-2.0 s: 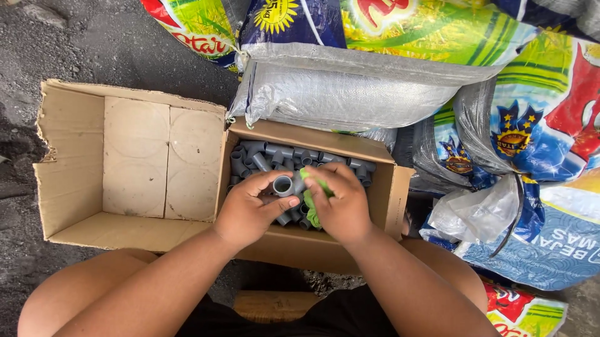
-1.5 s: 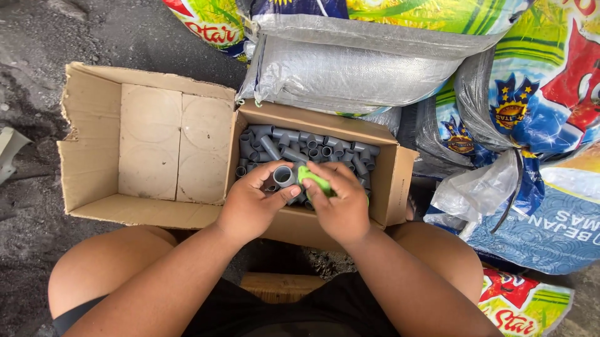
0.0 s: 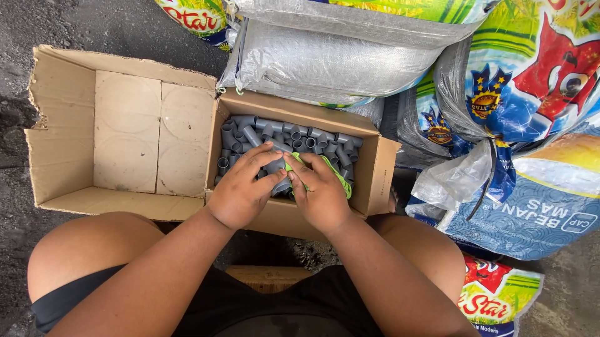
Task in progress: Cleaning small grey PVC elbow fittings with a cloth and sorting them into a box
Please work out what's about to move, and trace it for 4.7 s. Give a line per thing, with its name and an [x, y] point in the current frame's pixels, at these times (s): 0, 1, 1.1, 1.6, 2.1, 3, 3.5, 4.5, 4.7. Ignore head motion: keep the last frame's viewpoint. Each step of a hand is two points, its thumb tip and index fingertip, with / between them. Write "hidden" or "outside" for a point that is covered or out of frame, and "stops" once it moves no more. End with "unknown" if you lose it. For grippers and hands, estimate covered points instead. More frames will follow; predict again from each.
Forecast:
green cloth: [317, 172] [304, 181] [317, 177] [346, 182] [346, 182] [346, 182] [346, 182] [313, 181] [300, 195]
left hand: [276, 176]/[286, 173] [279, 183]/[264, 160] [276, 187]/[264, 166] [321, 233]/[343, 190] [336, 179]/[320, 145] [290, 157]/[316, 164] [331, 211]/[329, 181] [280, 194]/[275, 156] [284, 186]/[286, 159]
right hand: [295, 173]/[286, 156] [306, 167]/[296, 165] [300, 175]/[292, 169] [280, 191]/[261, 162] [344, 155]/[303, 120] [363, 153]/[302, 190] [307, 149]/[312, 144] [283, 172]/[291, 157] [286, 184]/[290, 166]

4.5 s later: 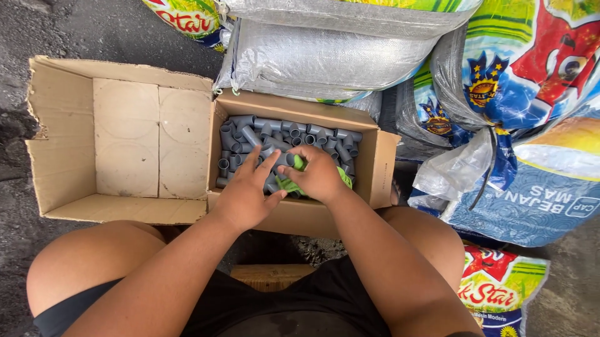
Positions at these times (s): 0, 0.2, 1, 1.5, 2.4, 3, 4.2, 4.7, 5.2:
grey PVC tee fitting: [285, 161] [278, 173] [274, 184] [268, 181] [272, 165] [276, 171] [282, 175] [273, 172] [282, 177]
green cloth: [309, 177] [296, 192] [320, 182] [315, 173] [321, 185] [306, 186] [313, 180] [314, 193] [315, 187]
left hand: [280, 192]/[274, 155] [284, 184]/[285, 157] [298, 190]/[291, 174] [286, 182]/[279, 178] [284, 178]/[279, 157] [285, 180]/[287, 156] [287, 188]/[284, 146] [283, 188]/[275, 147] [294, 195]/[286, 150]
right hand: [283, 170]/[289, 155] [286, 182]/[289, 164] [309, 170]/[318, 134] [308, 176]/[318, 133] [303, 166]/[292, 156] [295, 178]/[290, 172] [300, 182]/[297, 170] [293, 174]/[285, 170] [292, 176]/[294, 178]

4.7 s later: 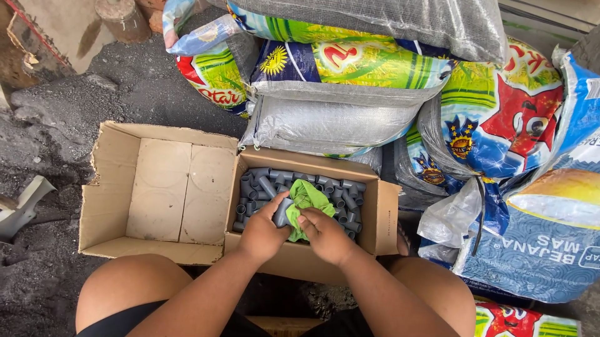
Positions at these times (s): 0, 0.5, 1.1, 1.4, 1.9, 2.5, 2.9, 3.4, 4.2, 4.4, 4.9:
grey PVC tee fitting: [283, 213] [291, 217] [293, 213] [302, 220] [298, 211] [290, 200] [288, 204] [295, 216] [289, 227] [286, 233] [291, 227]
left hand: [291, 227]/[286, 192] [300, 233]/[295, 194] [302, 228]/[299, 191] [310, 239]/[305, 200] [299, 212]/[301, 226] [291, 203]/[289, 204] [286, 204]/[285, 191] [295, 220]/[292, 202] [298, 229]/[294, 225] [289, 221]/[290, 220] [292, 214]/[295, 204]
right hand: [300, 215]/[293, 212] [300, 218]/[302, 220] [300, 215]/[303, 221] [310, 202]/[308, 220] [309, 201]/[308, 212] [321, 195]/[312, 204] [307, 207]/[294, 196] [311, 208]/[299, 192] [293, 220]/[306, 188] [305, 217]/[313, 205] [294, 233]/[300, 219]

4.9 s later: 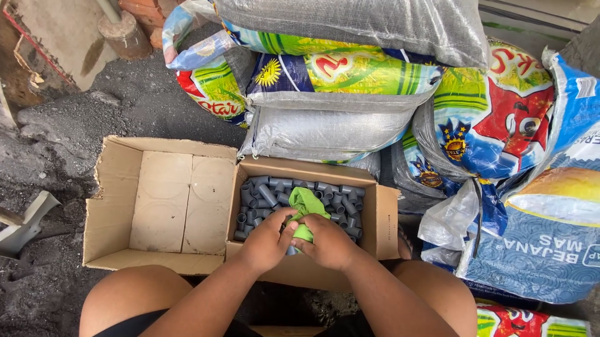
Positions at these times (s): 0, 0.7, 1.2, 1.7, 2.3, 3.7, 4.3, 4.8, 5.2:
grey PVC tee fitting: [291, 236] [293, 234] [293, 231] [287, 228] [292, 224] [289, 224] [284, 216] stops
green cloth: [307, 208] [309, 216] [309, 215] [335, 239] [308, 236] [306, 235] [300, 221] stops
left hand: [291, 222]/[294, 212] [299, 234]/[300, 214] [300, 230]/[296, 214] [289, 231]/[285, 219] [296, 233]/[295, 213] [296, 232]/[288, 211] [291, 222]/[284, 205] stops
right hand: [293, 242]/[300, 227] [298, 235]/[312, 232] [306, 227]/[316, 232] [331, 223]/[331, 201] [305, 233]/[303, 228] [302, 228]/[296, 214] [299, 230]/[295, 215] [301, 227]/[293, 212] [299, 225]/[293, 211]

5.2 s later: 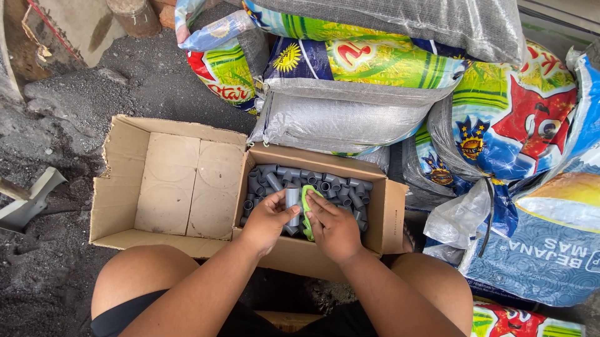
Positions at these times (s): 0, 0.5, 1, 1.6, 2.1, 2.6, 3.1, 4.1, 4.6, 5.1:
grey PVC tee fitting: [292, 205] [289, 202] [289, 197] [292, 199] [295, 208] [296, 213] [293, 205] [299, 218] [307, 217] [305, 227]
green cloth: [308, 210] [313, 209] [312, 203] [317, 214] [315, 215] [318, 220] [314, 217] [314, 226] [320, 223] [319, 235]
left hand: [301, 208]/[295, 190] [298, 203]/[292, 193] [294, 205]/[287, 192] [296, 208]/[289, 193] [301, 217]/[295, 200] [299, 220]/[300, 202] [297, 215]/[294, 192] [303, 224]/[307, 204] [313, 232]/[309, 204] [305, 230]/[310, 214]
right hand: [310, 214]/[304, 200] [305, 222]/[298, 216] [307, 217]/[301, 208] [314, 210]/[310, 200] [313, 207]/[312, 196] [315, 208]/[314, 201] [312, 209]/[310, 196] [317, 205]/[311, 212] [324, 202]/[319, 213] [321, 206]/[313, 215]

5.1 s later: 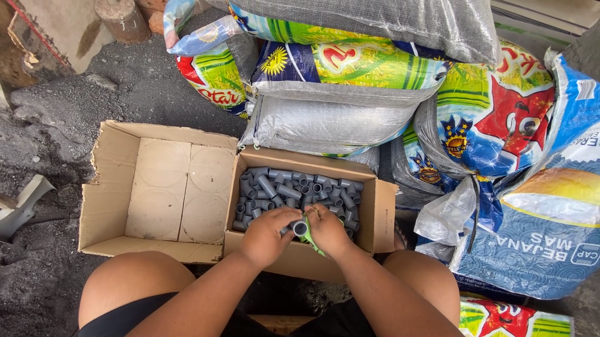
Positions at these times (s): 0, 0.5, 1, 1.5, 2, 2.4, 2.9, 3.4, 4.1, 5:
grey PVC tee fitting: [296, 227] [297, 218] [301, 218] [300, 215] [294, 217] [297, 224] [295, 209] [291, 211] [288, 223] [297, 224]
green cloth: [310, 235] [311, 223] [312, 229] [307, 230] [309, 220] [307, 228] [308, 223] [305, 220] [309, 219] [311, 241]
left hand: [296, 230]/[300, 214] [296, 222]/[299, 219] [294, 226]/[300, 203] [299, 224]/[299, 207] [295, 217]/[294, 216] [292, 227]/[301, 212] [294, 220]/[291, 199] [292, 218]/[291, 201] [298, 227]/[295, 206] [294, 216]/[294, 211]
right hand: [312, 206]/[304, 216] [308, 207]/[309, 214] [315, 199]/[310, 209] [314, 199]/[308, 210] [305, 206]/[306, 211] [311, 200]/[312, 216] [311, 199]/[310, 211] [312, 203]/[301, 197] [299, 209]/[298, 208] [307, 204]/[298, 210]

